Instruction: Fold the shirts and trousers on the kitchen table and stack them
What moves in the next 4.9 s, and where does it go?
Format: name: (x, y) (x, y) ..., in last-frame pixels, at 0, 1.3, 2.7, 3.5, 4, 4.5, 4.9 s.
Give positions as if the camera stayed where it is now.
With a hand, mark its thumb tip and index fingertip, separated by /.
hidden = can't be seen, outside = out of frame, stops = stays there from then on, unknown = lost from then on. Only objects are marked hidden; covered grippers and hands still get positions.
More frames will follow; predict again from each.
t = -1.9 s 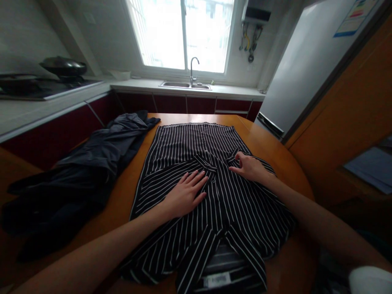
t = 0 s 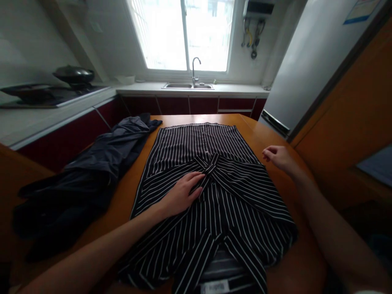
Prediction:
left hand: (202, 188)/(207, 175) (205, 171)/(207, 173) (188, 155)/(196, 154) (161, 264)/(176, 229) (134, 267)/(139, 274) (200, 184)/(212, 176) (207, 188)/(214, 178)
right hand: (263, 151)/(263, 156) (254, 173)/(246, 164) (256, 159)/(259, 151) (247, 193)/(239, 179) (248, 192)/(239, 180) (221, 181)/(217, 167) (221, 182)/(218, 166)

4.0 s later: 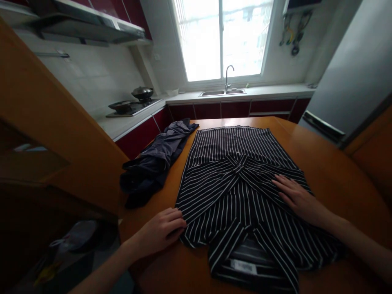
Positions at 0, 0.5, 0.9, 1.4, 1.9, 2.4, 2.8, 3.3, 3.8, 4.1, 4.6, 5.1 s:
black shirt with white stripes: (242, 189) (240, 186) (240, 186) (240, 186) (240, 186) (240, 186) (240, 186) (240, 186) (243, 185) (243, 180) (241, 176) (242, 175)
left hand: (182, 226)/(184, 232) (231, 178)/(243, 172) (237, 182)/(244, 175) (237, 181)/(244, 173) (237, 181)/(244, 174) (237, 181)/(243, 174) (236, 182)/(245, 173) (200, 280)/(241, 245) (218, 253)/(232, 244) (221, 214)/(220, 221) (220, 201)/(222, 192) (245, 242)/(255, 211)
right hand: (280, 194)/(270, 181) (251, 179)/(247, 166) (251, 180)/(249, 165) (247, 170)/(249, 159) (291, 165)/(298, 159) (271, 204)/(267, 186) (275, 207)/(268, 187) outside/(268, 246) (292, 264)/(274, 252) (280, 220)/(269, 210) (271, 207)/(267, 192) (254, 223)/(244, 199)

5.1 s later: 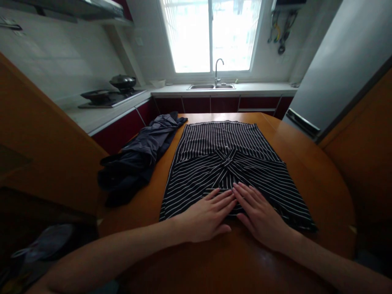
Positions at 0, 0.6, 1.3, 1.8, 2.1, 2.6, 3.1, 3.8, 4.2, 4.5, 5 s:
left hand: (231, 232)/(241, 202) (228, 235)/(240, 206) (232, 221)/(239, 213) (233, 223)/(239, 208) (233, 229)/(237, 210) (208, 191)/(206, 180) (210, 199)/(216, 181) (229, 237)/(238, 205) (225, 221)/(229, 194) (224, 221)/(228, 193) (232, 237)/(236, 200)
right hand: (241, 213)/(231, 191) (235, 232)/(228, 199) (241, 213)/(233, 192) (237, 225)/(231, 196) (238, 221)/(232, 195) (257, 190)/(254, 183) (259, 188)/(258, 179) (235, 233)/(228, 199) (238, 221)/(238, 191) (239, 216)/(245, 186) (240, 216)/(239, 188)

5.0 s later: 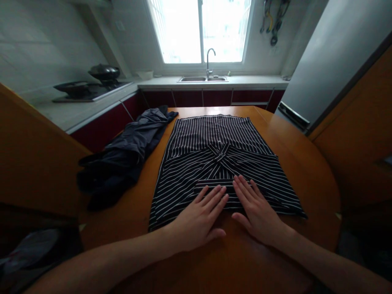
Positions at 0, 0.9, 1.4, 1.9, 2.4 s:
left hand: (225, 233)/(229, 196) (167, 222)/(173, 207) (169, 218)/(166, 222) (168, 220)/(160, 225) (205, 216)/(214, 190)
right hand: (233, 211)/(231, 183) (236, 211)/(230, 189) (292, 199)/(289, 204) (288, 201)/(286, 208) (250, 207)/(242, 186)

